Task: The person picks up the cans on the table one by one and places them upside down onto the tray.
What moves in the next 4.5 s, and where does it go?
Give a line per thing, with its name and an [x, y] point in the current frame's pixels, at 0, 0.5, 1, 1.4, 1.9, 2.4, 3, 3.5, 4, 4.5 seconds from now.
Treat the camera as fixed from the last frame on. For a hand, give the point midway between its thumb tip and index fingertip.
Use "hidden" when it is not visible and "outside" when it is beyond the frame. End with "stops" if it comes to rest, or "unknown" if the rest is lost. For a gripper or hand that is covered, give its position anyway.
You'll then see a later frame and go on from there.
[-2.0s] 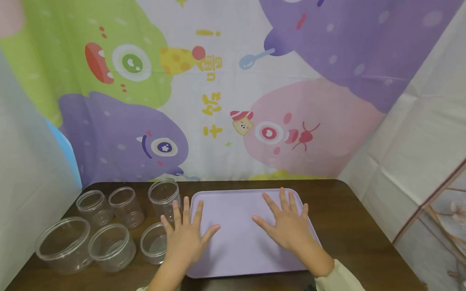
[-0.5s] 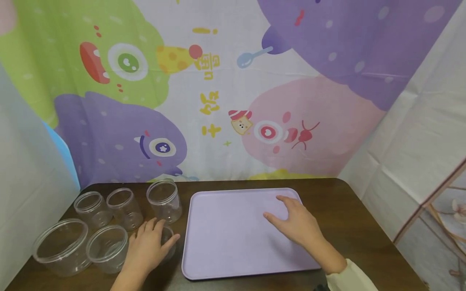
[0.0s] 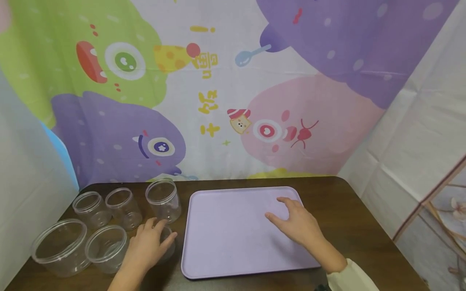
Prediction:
small clear plastic jar: [158, 244] [160, 240] [166, 236] [169, 233] [178, 229] [195, 221] [210, 215] [221, 214] [232, 213] [243, 213]
left hand: [173, 222] [170, 215] [168, 210] [169, 208] [177, 205] [188, 199] [200, 197] [209, 196] [219, 195] [229, 195]
right hand: [268, 202] [268, 201] [269, 199] [269, 198] [269, 198] [269, 195] [264, 192] [262, 190] [260, 190] [254, 192]

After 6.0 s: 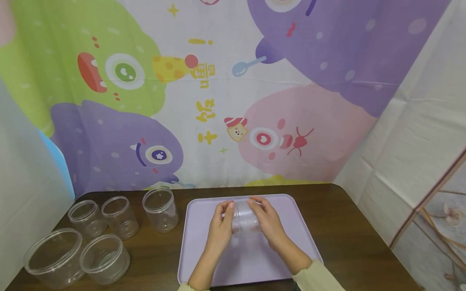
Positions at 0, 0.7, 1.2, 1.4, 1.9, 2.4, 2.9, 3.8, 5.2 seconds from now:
small clear plastic jar: [245, 217] [255, 214] [264, 208] [269, 206] [274, 205] [275, 206] [274, 207] [273, 204] [270, 203]
left hand: [231, 200] [213, 204] [182, 213] [166, 218] [134, 223] [124, 230] stops
right hand: [247, 196] [254, 193] [263, 188] [267, 186] [270, 185] [269, 184] [265, 187] [257, 189] [253, 193]

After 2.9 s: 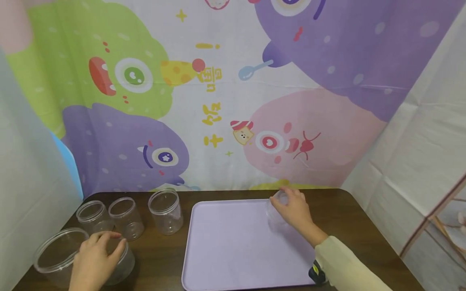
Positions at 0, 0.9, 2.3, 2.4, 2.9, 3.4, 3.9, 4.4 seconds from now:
right hand: [271, 190] [263, 192] [259, 196] [259, 196] [257, 196] [257, 195] [260, 191] [270, 190]

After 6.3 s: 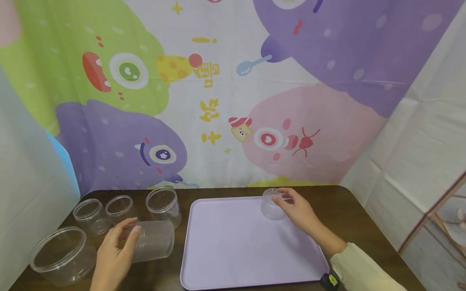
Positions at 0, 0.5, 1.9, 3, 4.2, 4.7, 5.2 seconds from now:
medium wide clear plastic jar: [149, 241] [163, 238] [187, 230] [204, 224] [219, 221] [224, 223] [230, 223]
left hand: [140, 218] [152, 216] [173, 210] [189, 205] [203, 204] [208, 205] [213, 204]
right hand: [271, 191] [269, 192] [265, 195] [257, 197] [248, 198] [244, 199] [241, 201]

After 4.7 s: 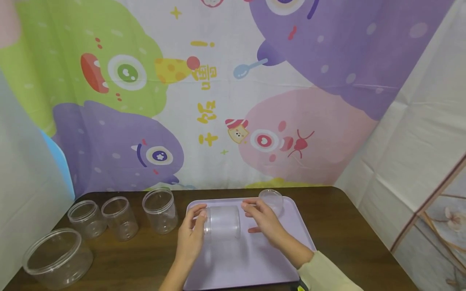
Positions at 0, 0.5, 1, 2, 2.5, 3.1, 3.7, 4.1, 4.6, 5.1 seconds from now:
medium wide clear plastic jar: [221, 223] [226, 224] [229, 224] [236, 223] [238, 223] [242, 225] [243, 222] [246, 219] stops
left hand: [205, 205] [209, 205] [212, 205] [218, 205] [222, 205] [207, 207] [177, 208] [144, 212] [104, 219] [84, 220]
right hand: [240, 200] [237, 202] [235, 203] [240, 202] [243, 202] [245, 202] [246, 198] [248, 196] [247, 193] [242, 194]

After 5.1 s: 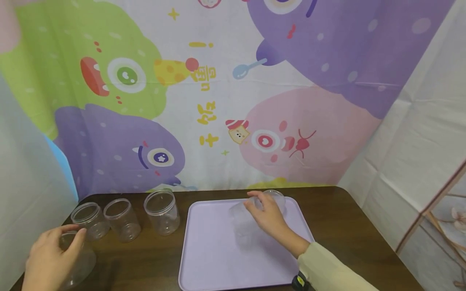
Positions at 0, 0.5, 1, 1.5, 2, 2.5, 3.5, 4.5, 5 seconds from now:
medium wide clear plastic jar: [248, 218] [250, 219] [250, 217] [250, 214] [249, 212] [248, 211] [245, 209] stops
left hand: [87, 222] [83, 225] [80, 228] [80, 228] [78, 230] [81, 230] stops
right hand: [243, 195] [242, 198] [238, 198] [237, 197] [235, 197] [232, 198] [228, 197] [224, 196] [225, 196]

